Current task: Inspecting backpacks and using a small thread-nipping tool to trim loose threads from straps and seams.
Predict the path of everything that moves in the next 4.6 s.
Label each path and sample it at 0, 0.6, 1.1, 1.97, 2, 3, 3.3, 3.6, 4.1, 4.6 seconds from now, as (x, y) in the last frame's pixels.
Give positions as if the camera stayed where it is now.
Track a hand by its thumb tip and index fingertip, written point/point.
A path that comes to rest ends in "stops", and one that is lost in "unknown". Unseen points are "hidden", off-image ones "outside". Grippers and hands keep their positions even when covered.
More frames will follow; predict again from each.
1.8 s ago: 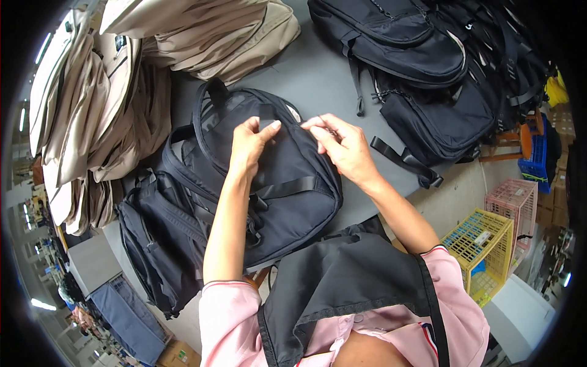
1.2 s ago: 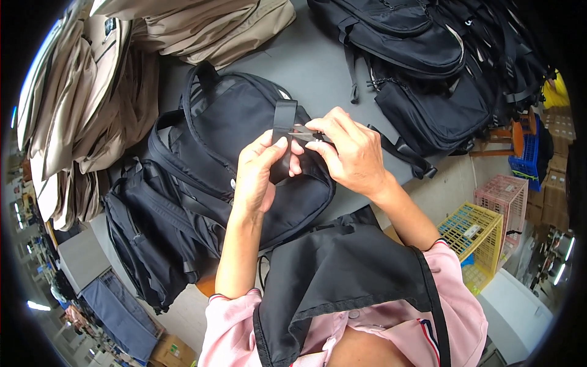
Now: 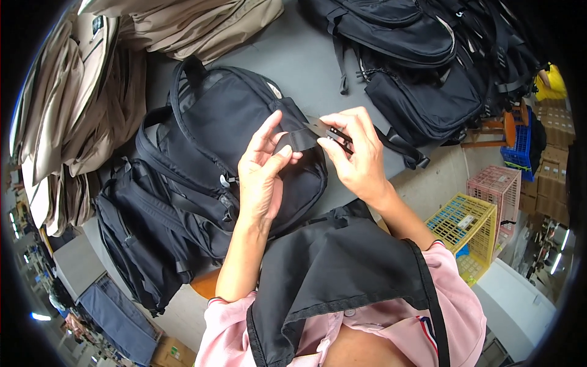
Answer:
thread nippers with orange cord: (332, 135) (374, 120) (267, 70) (246, 69) (243, 69) (274, 126) (249, 149) (286, 97) (281, 147) (279, 147)
black backpack: (234, 147) (246, 155) (241, 157) (228, 166) (224, 168) (240, 200) (246, 199) (242, 193) (244, 190) (254, 172)
left hand: (291, 149)/(279, 114) (210, 178)/(186, 146) (169, 117)/(159, 101) (214, 76)/(210, 76) (212, 79)/(208, 80) (235, 131)/(251, 135) (238, 132)/(252, 136) (241, 130)/(255, 134) (242, 130)/(257, 137) unknown
right hand: (324, 138)/(327, 119) (349, 112)/(352, 103) (254, 75)/(263, 71) (236, 85)/(237, 86) (235, 87)/(236, 88) (255, 135)/(253, 122) (259, 145)/(252, 142) (257, 114)/(264, 118) (287, 154)/(273, 130) (292, 155)/(275, 134)

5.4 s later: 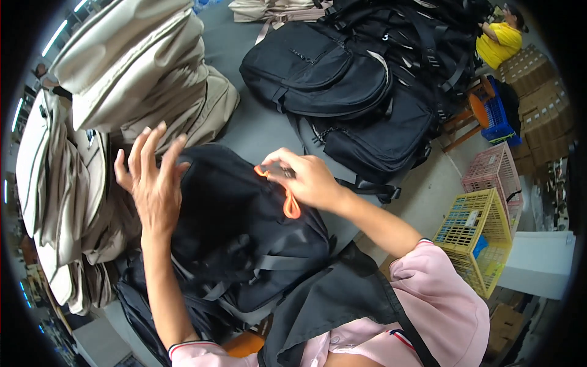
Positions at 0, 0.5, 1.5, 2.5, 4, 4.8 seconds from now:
thread nippers with orange cord: (286, 171) (278, 160) hidden hidden hidden (248, 219)
black backpack: (243, 225) (230, 210) (339, 74) (368, 95) (385, 93) (373, 106)
black backpack: (151, 307) (151, 307) (151, 307) (165, 319) (168, 305) (192, 304)
left hand: (183, 171)/(176, 148) (178, 246)/(183, 250) (206, 104)/(197, 85) (155, 328)/(144, 336) (176, 363)/(184, 364) (270, 341)/(250, 330)
right hand: (275, 182)/(273, 164) (278, 172)/(281, 166) (451, 45)/(444, 32) (446, 91)/(440, 80) (433, 81)/(425, 71) (248, 239)/(238, 210)

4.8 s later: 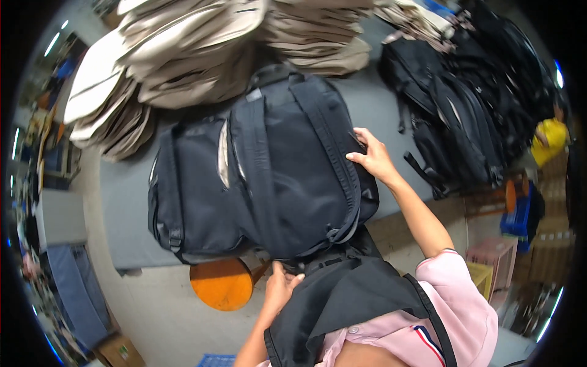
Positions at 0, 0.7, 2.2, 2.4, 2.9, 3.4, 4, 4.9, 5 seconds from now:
thread nippers with orange cord: (359, 142) (395, 154) (313, 114) (321, 114) (335, 120) (327, 124) (335, 125) (345, 117) (335, 125)
black backpack: (298, 165) (325, 191) (326, 192) (327, 190) (327, 189) (326, 191) stops
left hand: (296, 273)/(277, 256) (307, 114)/(313, 97) (306, 111)/(309, 111) (308, 110)/(310, 112) (304, 107)/(307, 110) (303, 117)/(305, 115) (308, 130)/(313, 122) (302, 125)/(301, 120) (303, 130)/(303, 123)
right hand: (347, 158)/(352, 132) (382, 153)/(384, 139) (322, 116)/(323, 114) (320, 118)/(319, 113) (332, 119)/(334, 113) (334, 126)/(331, 123) (335, 127)/(338, 124) (334, 115)/(337, 116) (331, 125)/(336, 122)

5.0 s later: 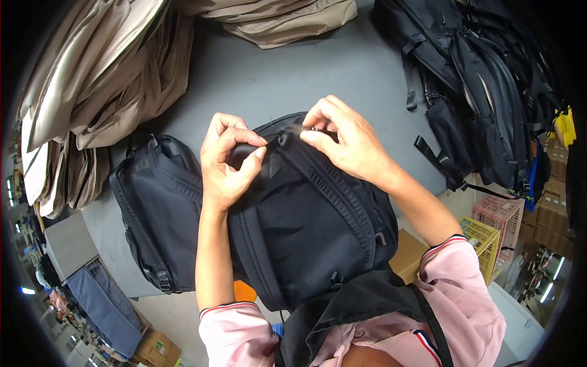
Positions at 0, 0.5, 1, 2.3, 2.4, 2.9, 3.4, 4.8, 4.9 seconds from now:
thread nippers with orange cord: (310, 131) (307, 129) (290, 121) (285, 124) (283, 124) (280, 125) (280, 127) (274, 115) (272, 118)
left hand: (260, 151)/(257, 142) (264, 155)/(265, 145) (250, 114)/(252, 113) (253, 116)/(256, 108) (254, 117)/(256, 109) (257, 119)/(262, 112) (257, 117)/(258, 109) stops
right hand: (303, 134)/(311, 123) (304, 134)/(310, 124) (293, 128)/(291, 114) (294, 128)/(288, 115) (294, 126)/(286, 115) (289, 127)/(277, 116) (277, 136)/(279, 125) (267, 128)/(272, 120) (268, 129)/(274, 119)

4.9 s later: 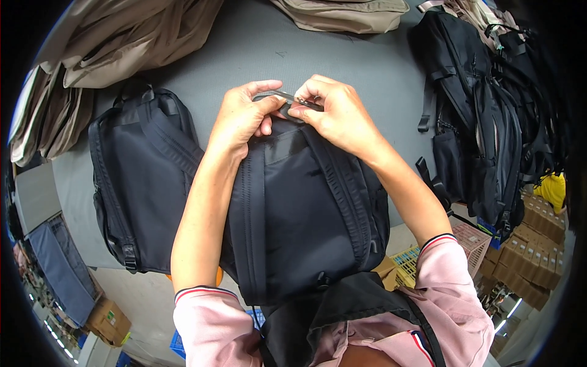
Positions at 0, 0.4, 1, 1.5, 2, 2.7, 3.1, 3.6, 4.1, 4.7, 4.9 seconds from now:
thread nippers with orange cord: (300, 101) (306, 105) (342, 114) (333, 109) (327, 110) (344, 90) (319, 87) (313, 104) (313, 81) (283, 81) (281, 73)
left hand: (283, 96)/(279, 85) (284, 96)/(279, 83) (290, 95)/(285, 84) (293, 96)/(282, 84) (296, 100)/(286, 88) (293, 91)/(288, 82) (283, 87)/(283, 83) (278, 85)/(288, 88) (222, 126)/(226, 110) (259, 117)/(254, 110) (267, 119)/(257, 110)
right hand: (293, 111)/(300, 102) (304, 113)/(307, 105) (324, 117)/(324, 115) (336, 117)/(331, 101) (335, 117)/(327, 101) (338, 101)/(335, 87) (310, 89)/(313, 84) (321, 107)/(315, 92) (303, 92)/(300, 69) (285, 87)/(285, 78) (280, 91)/(283, 82)

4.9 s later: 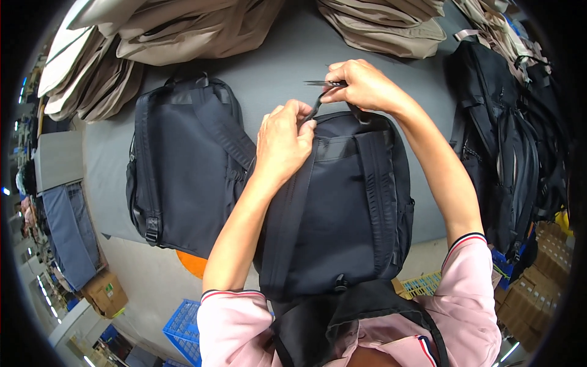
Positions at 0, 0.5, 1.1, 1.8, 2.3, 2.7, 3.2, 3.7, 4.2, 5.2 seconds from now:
thread nippers with orange cord: (330, 83) (327, 113) (328, 102) (321, 145) (388, 149) (372, 137) (296, 131) (309, 113) (303, 118) (300, 153)
black backpack: (335, 204) (336, 204) (338, 205) (337, 209) (339, 205) (332, 207) (331, 210) (335, 214) (341, 219) (344, 223)
left hand: (314, 122)/(305, 113) (310, 123)/(309, 115) (307, 117)/(309, 118) (282, 105)/(288, 112) (287, 160)/(274, 151) (297, 182)/(276, 166) (301, 184)/(284, 174) (311, 177)/(284, 152) (308, 175)/(296, 164) (300, 172)/(293, 168)
right hand: (328, 99)/(331, 91) (334, 114)/(337, 97) (330, 107)/(330, 96) (335, 142)/(327, 134) (367, 143)/(370, 139) (355, 138)/(359, 135) (303, 134)/(295, 123) (297, 138)/(302, 136) (295, 137)/(299, 139) (313, 161)/(314, 152)

